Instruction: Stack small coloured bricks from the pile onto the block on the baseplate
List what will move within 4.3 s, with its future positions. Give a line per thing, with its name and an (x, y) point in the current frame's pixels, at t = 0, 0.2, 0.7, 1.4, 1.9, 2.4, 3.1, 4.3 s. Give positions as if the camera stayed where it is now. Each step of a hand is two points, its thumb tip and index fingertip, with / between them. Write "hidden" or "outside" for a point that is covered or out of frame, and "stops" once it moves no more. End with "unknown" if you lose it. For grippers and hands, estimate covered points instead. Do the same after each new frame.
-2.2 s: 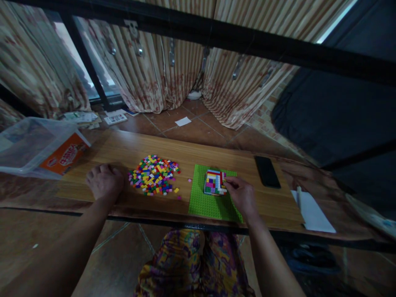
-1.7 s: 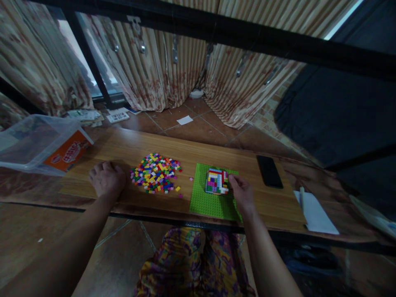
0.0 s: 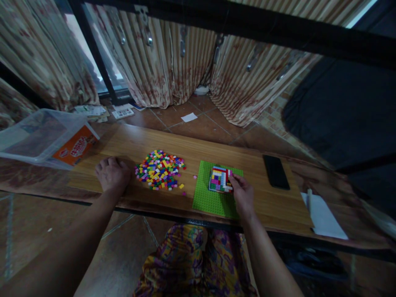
yellow brick: (181, 186) (181, 186) (181, 186) (181, 186) (182, 185) (235, 189) (232, 182) (230, 180)
right hand: (230, 176)/(228, 175) (229, 176)/(228, 176) (234, 177)/(233, 177) (186, 196)/(182, 194) (183, 186)/(181, 186) (231, 191)/(232, 186) (233, 183)/(232, 183) (230, 178)/(231, 177)

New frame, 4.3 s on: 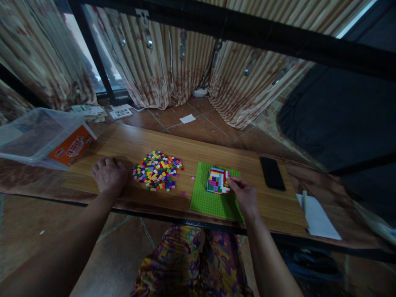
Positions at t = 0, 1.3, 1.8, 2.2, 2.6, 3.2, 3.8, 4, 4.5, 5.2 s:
right hand: (228, 179)/(229, 179) (184, 184)/(179, 182) (173, 174)/(170, 172) (170, 172)/(167, 173) (196, 191)/(194, 190) (213, 202)/(213, 199) (182, 188)/(176, 187) (176, 186)/(170, 184) (178, 188)/(170, 189) (174, 188)/(167, 187)

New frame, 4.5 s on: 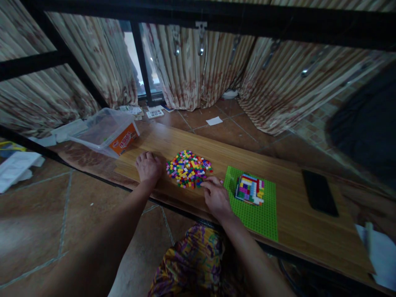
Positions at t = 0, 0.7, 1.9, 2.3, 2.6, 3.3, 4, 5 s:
blue brick: hidden hidden (205, 184) (205, 184) (208, 200) (219, 215) (268, 195) (260, 192)
small green brick: hidden hidden hidden (204, 187) (206, 202) (216, 216) (206, 187) hidden
left hand: (156, 158)/(153, 155) (155, 158)/(153, 155) (156, 158)/(154, 154) (170, 167)/(169, 162) (210, 198)/(210, 200) (217, 210)/(215, 213) (204, 181)/(206, 184) (203, 179)/(205, 182)
right hand: (206, 188)/(198, 187) (202, 188)/(195, 186) (204, 187)/(206, 185) (204, 189)/(205, 186) (209, 207)/(206, 199) (218, 221)/(215, 211) (272, 197)/(265, 194) (262, 193)/(257, 196)

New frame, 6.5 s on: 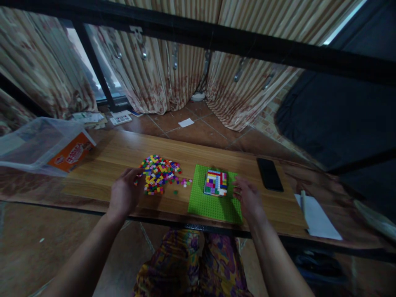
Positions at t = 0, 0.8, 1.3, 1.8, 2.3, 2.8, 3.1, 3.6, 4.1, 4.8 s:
blue brick: hidden hidden hidden hidden hidden hidden hidden hidden (160, 168) (175, 199)
left hand: (144, 176)/(145, 174) (115, 170)/(114, 166) (115, 171)/(114, 167) (115, 171)/(114, 167) (115, 171)/(114, 167) (115, 172)/(114, 166) (115, 171)/(114, 166) (115, 172)/(114, 167) (124, 169)/(124, 162) (177, 201)/(175, 202)
right hand: (236, 178)/(235, 183) (182, 196)/(180, 193) (149, 174)/(146, 174) (159, 172)/(156, 176) (149, 177)/(149, 173) (151, 176)/(150, 173) (161, 174)/(158, 173) (150, 171)/(150, 171) (156, 173)/(156, 174) (173, 202)/(174, 205)

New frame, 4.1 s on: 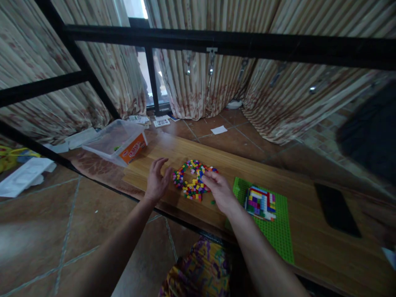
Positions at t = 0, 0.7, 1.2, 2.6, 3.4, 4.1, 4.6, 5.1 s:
blue brick: (204, 173) (221, 209) (283, 229) (279, 210) (274, 209) stops
small orange-yellow brick: hidden hidden hidden hidden hidden (229, 209) (238, 212) (249, 223)
left hand: (172, 168)/(171, 161) (224, 212)/(219, 212) (209, 198)/(213, 197) (208, 186)/(209, 183) (208, 187)/(210, 184) (230, 209)/(230, 204) (240, 212)/(238, 207) (251, 226)/(246, 219)
right hand: (200, 177)/(199, 178) (220, 212)/(218, 215) (284, 231)/(278, 228) (280, 207)/(280, 218) (274, 205)/(274, 211) (272, 205)/(273, 209) (280, 211)/(277, 213) (249, 226)/(246, 223)

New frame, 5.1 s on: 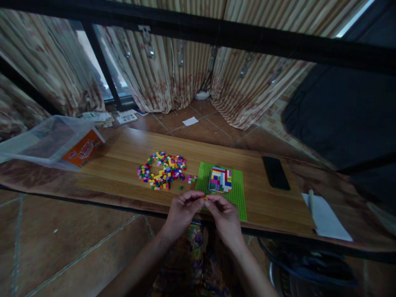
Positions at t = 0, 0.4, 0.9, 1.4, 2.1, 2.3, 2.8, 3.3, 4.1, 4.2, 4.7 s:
small green brick: (181, 188) (181, 188) (181, 188) (180, 186) (222, 187) stops
small orange-yellow brick: (205, 199) (192, 208) (188, 188) (186, 185) (182, 182) stops
left hand: (207, 201)/(205, 196) (194, 209)/(194, 208) (174, 189)/(179, 187) (175, 184)/(179, 183) (176, 182)/(180, 179) (176, 182)/(180, 181) (174, 182)/(179, 180) (206, 200)/(209, 190) (212, 202)/(213, 185) (196, 199)/(198, 186) (150, 188)/(137, 174)
right hand: (206, 201)/(205, 200) (192, 210)/(192, 212) (190, 190)/(186, 189) (184, 191)/(177, 192) (225, 186)/(222, 186) (223, 185)/(221, 186) (223, 185)/(220, 187) (235, 187)/(232, 184) (235, 185)/(235, 182) (239, 188)/(239, 186) (192, 200)/(190, 196)

